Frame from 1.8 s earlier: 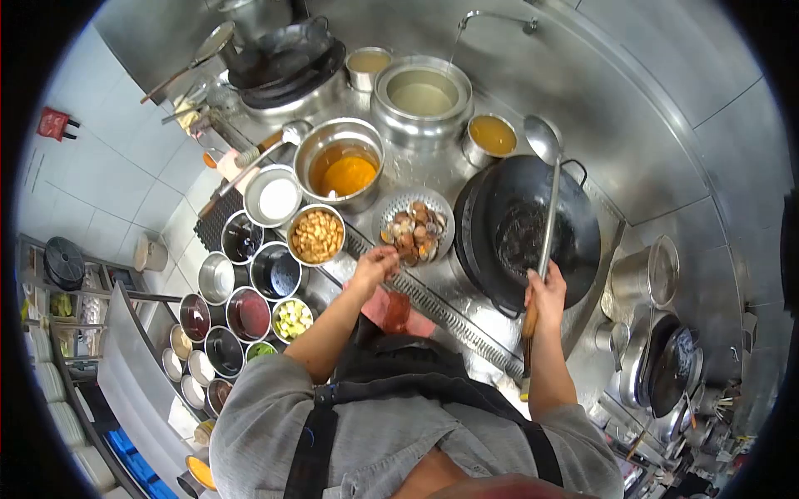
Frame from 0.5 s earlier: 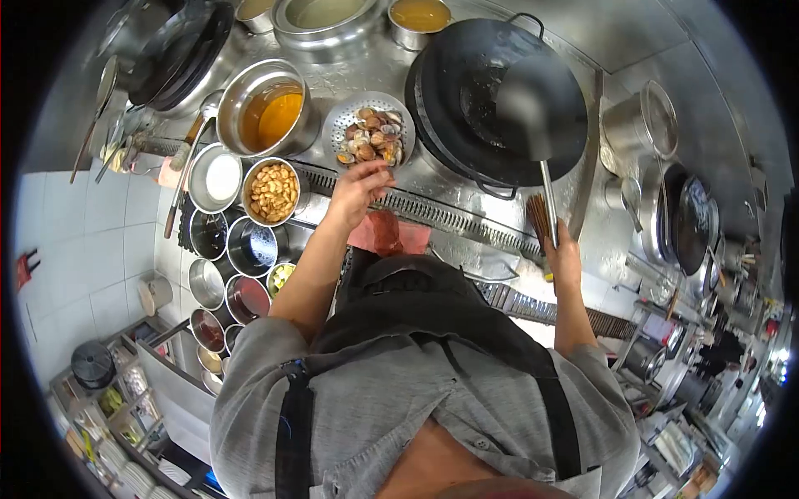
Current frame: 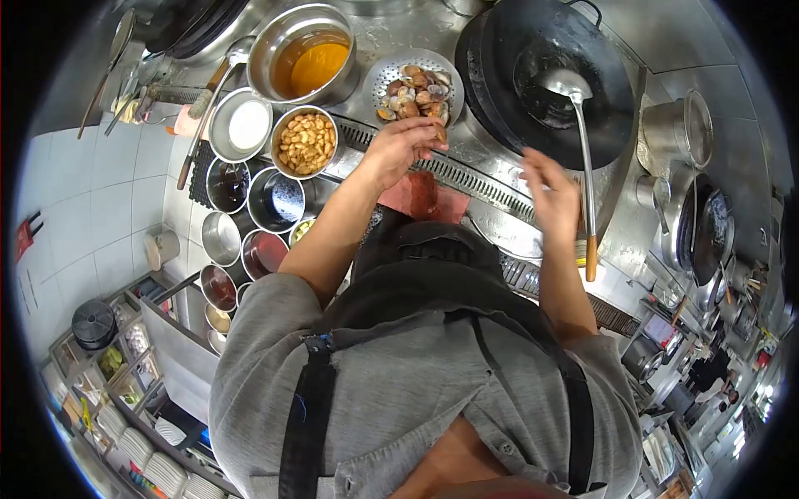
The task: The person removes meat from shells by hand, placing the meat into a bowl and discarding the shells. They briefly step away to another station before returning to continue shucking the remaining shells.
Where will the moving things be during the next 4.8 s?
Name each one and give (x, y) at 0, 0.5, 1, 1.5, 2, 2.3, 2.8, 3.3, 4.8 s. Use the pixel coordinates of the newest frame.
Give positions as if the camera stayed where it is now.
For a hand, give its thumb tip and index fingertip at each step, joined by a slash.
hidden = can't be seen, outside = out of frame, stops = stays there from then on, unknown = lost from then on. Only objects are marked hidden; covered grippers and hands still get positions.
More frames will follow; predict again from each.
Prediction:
brown clam: (439, 133) (455, 145) (457, 151) (454, 148) (458, 156) (445, 153) (451, 150) (444, 153) (465, 164)
left hand: (433, 126)/(441, 120) (449, 132)/(457, 132) (456, 138)/(461, 136) (451, 155)/(460, 143) (451, 157)/(459, 143) (452, 152)/(450, 144) (450, 153)/(451, 144) (445, 150)/(443, 145) (450, 170)/(454, 163)
right hand: (527, 164)/(528, 150) (465, 150)/(461, 138) (467, 153)/(463, 141) (461, 154)/(459, 137) (457, 165)/(457, 141) (449, 171)/(454, 145) (456, 160)/(455, 140) (445, 164)/(451, 152) (470, 160)/(476, 176)

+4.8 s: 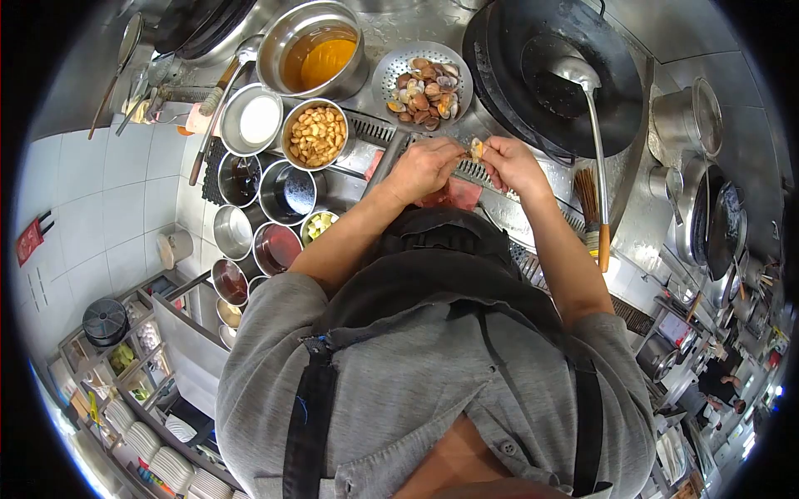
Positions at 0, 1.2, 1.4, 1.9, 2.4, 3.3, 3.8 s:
brown clam: hidden hidden hidden (419, 102) (459, 127) (468, 157) (458, 144)
left hand: (460, 156)/(464, 149) (395, 83)/(395, 75) (403, 82)/(402, 70) (425, 94)/(423, 92) (454, 122)/(464, 119) (464, 144)/(465, 145) (455, 124)/(458, 125)
right hand: (480, 146)/(486, 162) (483, 155)/(481, 139) (490, 176)/(489, 165) (480, 146)/(479, 129) (472, 130)/(470, 116) (465, 161)/(463, 135) (461, 158)/(467, 134)

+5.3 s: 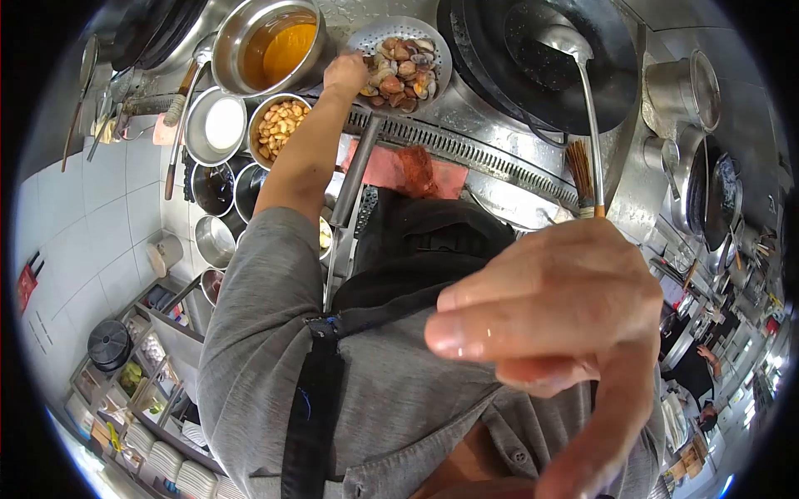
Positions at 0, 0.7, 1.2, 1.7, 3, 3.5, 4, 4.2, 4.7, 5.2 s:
brown clam with orange meat: hidden (366, 37) (463, 122) (472, 162) hidden hidden hidden hidden hidden hidden
open clam with orange meat: hidden hidden hidden hidden hidden (360, 72) (425, 229) (464, 432) (472, 231) hidden
left hand: (362, 62)/(360, 53) (372, 37)/(359, 31) (451, 125)/(458, 102) (430, 171)/(434, 155) (370, 69)/(356, 66) (360, 67)/(358, 68) (369, 214)/(371, 185) (372, 338)/(364, 329) (411, 132)/(411, 124) (375, 98)/(376, 91)
right hand: (520, 352)/(523, 488) (504, 191)/(498, 163) (481, 124)/(479, 97) (508, 148)/(488, 115) (481, 171)/(481, 156) (468, 171)/(471, 154) (463, 177)/(464, 159) (459, 183)/(460, 166) (466, 186)/(470, 170) (464, 203)/(468, 180)

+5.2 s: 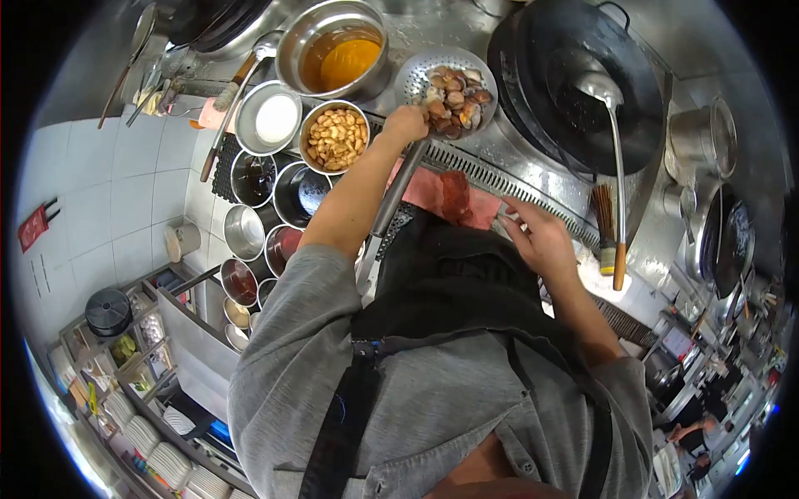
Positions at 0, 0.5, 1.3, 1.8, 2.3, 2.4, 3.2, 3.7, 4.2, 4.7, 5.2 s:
brown clam: hidden hidden (494, 161) (494, 163) (490, 174) (488, 175) (489, 167) (479, 93) hidden hidden hidden
brown clam: hidden hidden hidden hidden hidden hidden hidden hidden hidden (442, 124) (489, 145)
left hand: (424, 121)/(425, 115) (419, 114)/(415, 111) (483, 154)/(495, 144) (490, 157)/(498, 147) (494, 170)/(493, 165) (490, 170)/(490, 165) (478, 176)/(481, 168) (456, 79)/(459, 72) (429, 115)/(430, 109) (439, 115)/(444, 116) (481, 139)/(494, 132)
right hand: (505, 223)/(509, 202) (460, 391)/(471, 370) (508, 172)/(505, 155) (506, 169)/(503, 152) (496, 181)/(497, 166) (493, 180)/(495, 166) (501, 154)/(499, 159) (492, 86)/(497, 71) (508, 204)/(509, 188) (513, 187)/(515, 174) (505, 158)/(500, 139)

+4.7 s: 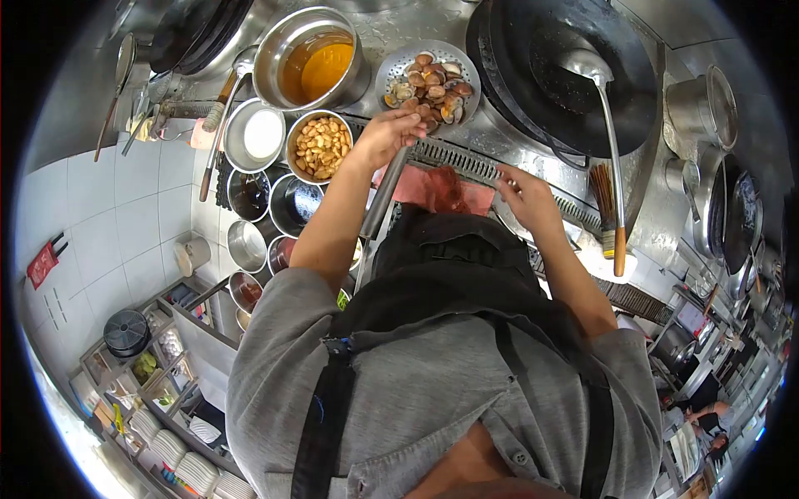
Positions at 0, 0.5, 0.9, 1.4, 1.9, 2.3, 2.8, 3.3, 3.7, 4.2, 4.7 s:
brown clam: (422, 122) (463, 144) (472, 152) (468, 147) (463, 148) (463, 156) (457, 158) (471, 152) (478, 150) hidden hidden
left hand: (418, 114)/(425, 114) (454, 139)/(468, 129) (464, 145)/(477, 138) (464, 146)/(473, 137) (457, 153)/(465, 139) (457, 154)/(465, 145) (455, 159)/(459, 155) (459, 166)/(463, 166) (463, 155)/(466, 147) (404, 91)/(406, 79) (410, 116)/(414, 99)
right hand: (499, 181)/(501, 166) (481, 155)/(475, 136) (485, 158)/(480, 142) (477, 155)/(475, 141) (470, 155)/(469, 139) (465, 166)/(459, 135) (464, 168)/(466, 156) (483, 147)/(476, 135) (484, 143)/(481, 160) (483, 106)/(482, 84) (500, 170)/(498, 158)

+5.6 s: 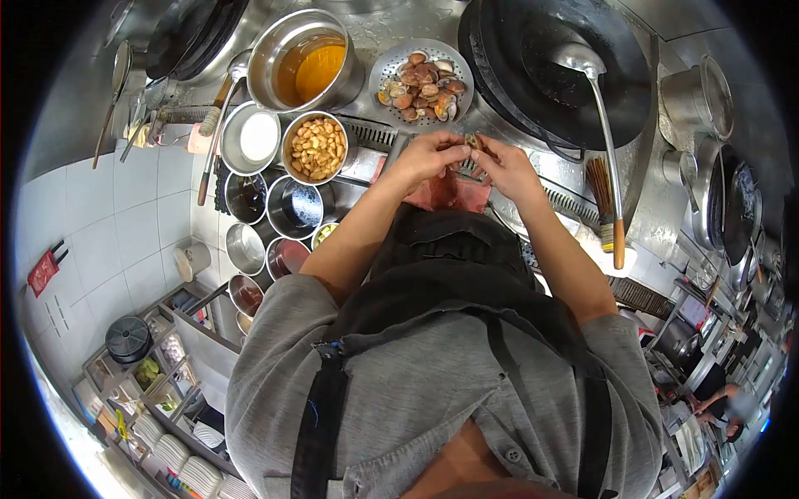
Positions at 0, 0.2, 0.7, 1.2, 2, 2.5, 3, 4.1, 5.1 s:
clam with pale interior and yellow meat: (473, 142) (470, 147) (469, 144) (454, 133) (411, 302) (416, 384) (443, 436) hidden hidden
left hand: (467, 145)/(466, 147) (462, 146)/(464, 145) (453, 144)/(461, 139) (438, 138)/(446, 128) (409, 315)/(407, 306) (422, 391)/(416, 385) (450, 438)/(446, 435) (452, 443)/(446, 442) (443, 326)/(436, 317)
right hand: (475, 152)/(473, 138) (482, 145)/(475, 141) (487, 137)/(475, 141) (493, 157)/(488, 142) (467, 241)/(454, 232) (468, 331)/(457, 327) (453, 388)/(444, 385) (460, 416)/(454, 414) (501, 279)/(494, 272)

